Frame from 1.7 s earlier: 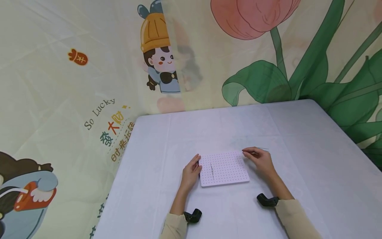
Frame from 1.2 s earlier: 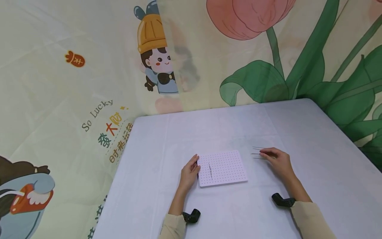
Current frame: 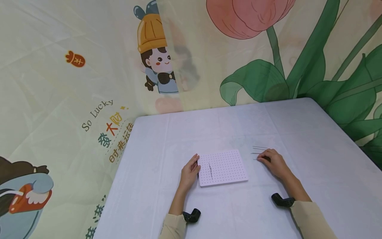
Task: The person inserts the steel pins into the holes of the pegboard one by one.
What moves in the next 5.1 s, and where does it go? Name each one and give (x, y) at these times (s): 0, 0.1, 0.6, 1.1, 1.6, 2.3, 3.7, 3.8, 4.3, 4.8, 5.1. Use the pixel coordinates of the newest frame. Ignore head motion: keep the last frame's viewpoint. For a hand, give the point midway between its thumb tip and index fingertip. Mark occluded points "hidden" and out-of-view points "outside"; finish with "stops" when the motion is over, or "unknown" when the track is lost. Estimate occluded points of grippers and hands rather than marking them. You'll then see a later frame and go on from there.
thin steel pin: (257, 159) (258, 159) (257, 155) (246, 156) (217, 158) (209, 164) stops
right hand: (258, 159) (257, 159) (257, 155) (246, 153) (218, 157) (209, 162) (207, 164) (207, 164) (215, 160) (247, 150) (255, 150)

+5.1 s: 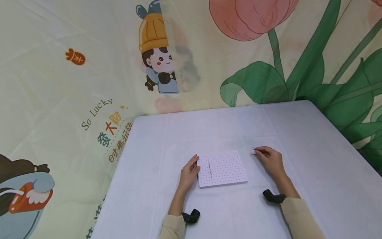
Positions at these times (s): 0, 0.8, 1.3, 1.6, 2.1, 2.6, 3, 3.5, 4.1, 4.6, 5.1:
thin steel pin: (254, 155) (254, 155) (256, 157) (256, 157) (256, 157) (250, 155) (227, 157) (210, 163) stops
right hand: (254, 151) (257, 155) (256, 156) (256, 157) (256, 157) (250, 151) (228, 152) (210, 159) (208, 161) stops

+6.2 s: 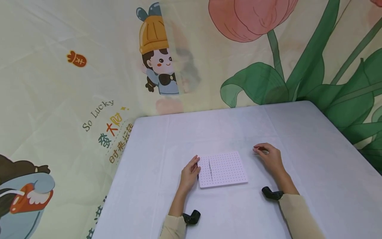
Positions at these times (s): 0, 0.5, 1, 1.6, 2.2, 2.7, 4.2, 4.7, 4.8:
thin steel pin: (255, 155) (255, 155) (256, 154) (256, 155) (255, 148) (230, 153) (209, 162) stops
right hand: (252, 149) (257, 154) (257, 155) (257, 155) (253, 149) (229, 150) (207, 160) stops

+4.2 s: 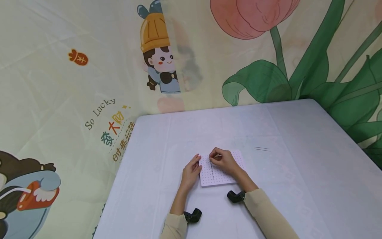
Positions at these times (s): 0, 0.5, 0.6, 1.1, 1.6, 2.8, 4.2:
thin steel pin: (262, 149) (262, 149) (262, 149) (262, 149) (262, 149) (259, 150) (210, 156)
right hand: (209, 158) (209, 159) (209, 158) (226, 150) (258, 145) (259, 149) (211, 153)

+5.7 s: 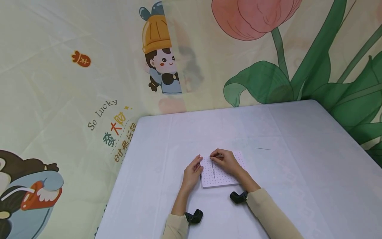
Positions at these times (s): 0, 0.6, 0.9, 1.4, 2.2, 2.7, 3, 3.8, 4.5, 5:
thin steel pin: (263, 149) (263, 149) (263, 149) (263, 149) (263, 148) (263, 147) (262, 143) (228, 147) (211, 154) (211, 155)
right hand: (210, 158) (212, 153) (225, 149) (258, 143) (261, 148) (262, 147) (261, 143) (228, 144) (211, 151) (210, 153)

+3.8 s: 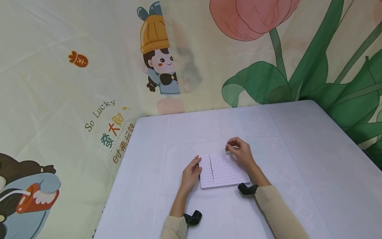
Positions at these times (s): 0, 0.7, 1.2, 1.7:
thin steel pin: (226, 148) (209, 155) stops
right hand: (227, 145) (210, 152) stops

